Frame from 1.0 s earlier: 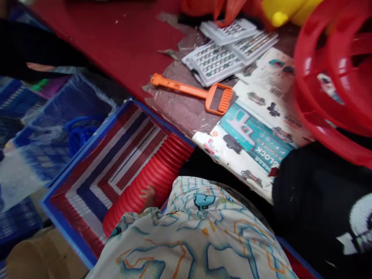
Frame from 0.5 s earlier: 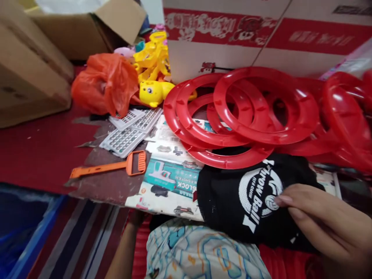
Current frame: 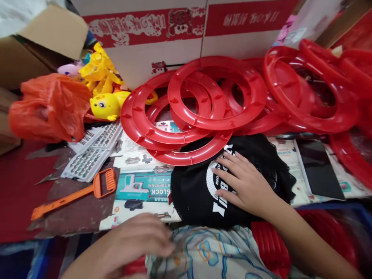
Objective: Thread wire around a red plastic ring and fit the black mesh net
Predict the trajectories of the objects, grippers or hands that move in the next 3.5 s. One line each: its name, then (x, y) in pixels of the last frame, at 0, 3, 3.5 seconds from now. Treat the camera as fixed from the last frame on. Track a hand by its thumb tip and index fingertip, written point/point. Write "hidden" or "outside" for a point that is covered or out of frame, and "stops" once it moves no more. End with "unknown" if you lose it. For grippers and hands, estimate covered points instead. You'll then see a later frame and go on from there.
thin light-string wire: hidden outside (263, 159)

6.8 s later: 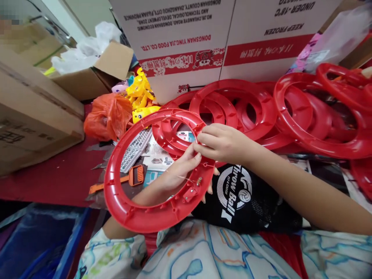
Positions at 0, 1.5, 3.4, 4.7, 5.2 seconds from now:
red plastic ring: (160, 169) (124, 147) (135, 146) (159, 169) (165, 167)
thin light-string wire: (191, 159) (221, 129) (220, 130) (218, 137) (226, 133)
left hand: (204, 152)/(208, 143) (186, 148)/(187, 131) (200, 170)/(201, 155) (205, 165)/(207, 154) (207, 163)/(204, 148)
right hand: (200, 146)/(198, 147) (194, 173)/(189, 154) (197, 161)/(198, 162) (202, 158)/(199, 157) (205, 154)/(203, 155)

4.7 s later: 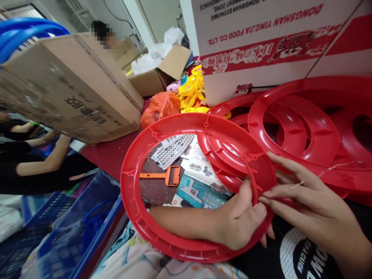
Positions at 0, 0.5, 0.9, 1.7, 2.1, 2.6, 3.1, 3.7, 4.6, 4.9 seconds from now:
red plastic ring: (199, 188) (208, 190) (174, 168) (195, 175) (189, 165) (203, 171) (199, 162) (203, 172) (202, 169) (198, 166)
thin light-string wire: (311, 177) (333, 176) (349, 180) (344, 174) (340, 175) (345, 177) (338, 172) (370, 203) (365, 212) (368, 215)
left hand: (273, 212)/(270, 189) (281, 215)/(267, 180) (264, 226)/(267, 219) (265, 193)/(268, 207) (268, 213)/(267, 205) (270, 216)/(270, 220) (273, 222)/(276, 227) (272, 233)/(279, 222) (274, 233)/(294, 228) (273, 233)/(280, 214)
right hand: (267, 198)/(262, 196) (274, 195)/(271, 195) (270, 212)/(273, 214) (271, 196)/(270, 197) (268, 196)/(268, 199) (271, 198)/(272, 203) (268, 199)/(274, 200) (277, 211)/(290, 218) (279, 217)/(278, 217) (273, 207)/(274, 207)

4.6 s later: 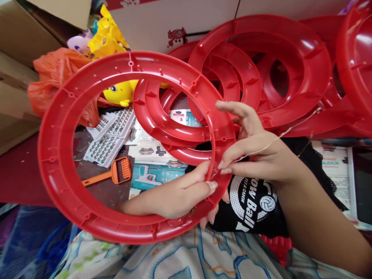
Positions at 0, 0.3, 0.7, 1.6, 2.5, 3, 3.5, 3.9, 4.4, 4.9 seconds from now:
red plastic ring: (137, 147) (133, 145) (147, 154) (143, 152) (113, 145) (142, 164) (126, 164) (112, 155) (129, 160) (118, 163)
thin light-string wire: (279, 138) (281, 140) (278, 142) (267, 132) (274, 139) (287, 136) (271, 127) (258, 126) (258, 135) (251, 137)
left hand: (219, 182)/(235, 170) (219, 181)/(227, 162) (221, 183)/(225, 188) (202, 151)/(225, 191) (213, 195)/(221, 161) (236, 182)/(218, 160) (221, 175)/(221, 148) (216, 183)/(216, 161) (226, 171)/(221, 151) (219, 179)/(223, 157)
right hand: (221, 167)/(220, 168) (217, 160)/(217, 160) (217, 160)/(218, 164) (214, 156)/(216, 159) (220, 164)/(225, 169) (223, 161)/(228, 167) (223, 157)/(227, 157) (216, 159)/(218, 156) (215, 157)/(216, 156) (218, 156)/(221, 155)

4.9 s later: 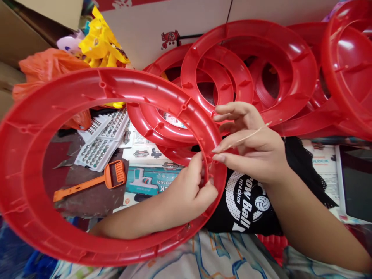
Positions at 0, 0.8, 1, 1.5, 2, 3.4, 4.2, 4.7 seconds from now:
red plastic ring: (110, 167) (116, 164) (115, 163) (121, 167) (130, 164) (106, 172) (120, 169) (121, 170)
thin light-string wire: (244, 138) (236, 147) (235, 147) (230, 146) (229, 149) (215, 159) (217, 159) (213, 168)
left hand: (214, 180)/(218, 158) (215, 189)/(216, 175) (215, 190)/(218, 172) (217, 190)/(219, 173) (225, 185)/(237, 177) (209, 194)/(208, 177) (221, 187)/(218, 179) (212, 180)/(210, 182)
right hand: (213, 157)/(215, 156) (215, 159)/(217, 157) (216, 159)/(217, 158) (211, 156)/(212, 155) (214, 155)/(215, 157) (205, 169)/(204, 169) (209, 165)/(210, 166) (210, 168)/(208, 170)

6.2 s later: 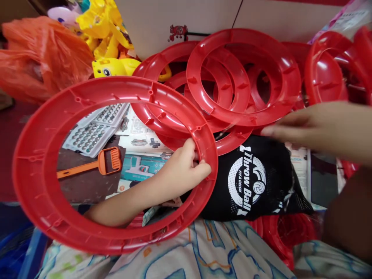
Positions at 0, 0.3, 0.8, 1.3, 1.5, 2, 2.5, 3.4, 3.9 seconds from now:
red plastic ring: (115, 165) (120, 166) (137, 167) (134, 161) (133, 158) (134, 156) (140, 164) (139, 166) (144, 170)
thin light-string wire: (230, 132) (238, 117) (258, 133) (252, 148) (248, 148) (245, 151) (250, 154) (251, 145) (239, 146)
left hand: (206, 163)/(203, 153) (212, 165)/(207, 157) (224, 168)/(228, 149) (218, 170)/(217, 161) (219, 172)/(218, 164) (219, 176)/(219, 165) (227, 166)/(227, 157) (227, 166)/(224, 160) (223, 169)/(224, 160)
right hand: (264, 136)/(273, 133) (207, 156)/(208, 147) (220, 152)/(224, 154) (216, 159)/(215, 164) (217, 163)/(219, 171) (215, 161)/(216, 166) (217, 160)/(216, 163) (219, 156)/(219, 158) (214, 158)/(216, 158)

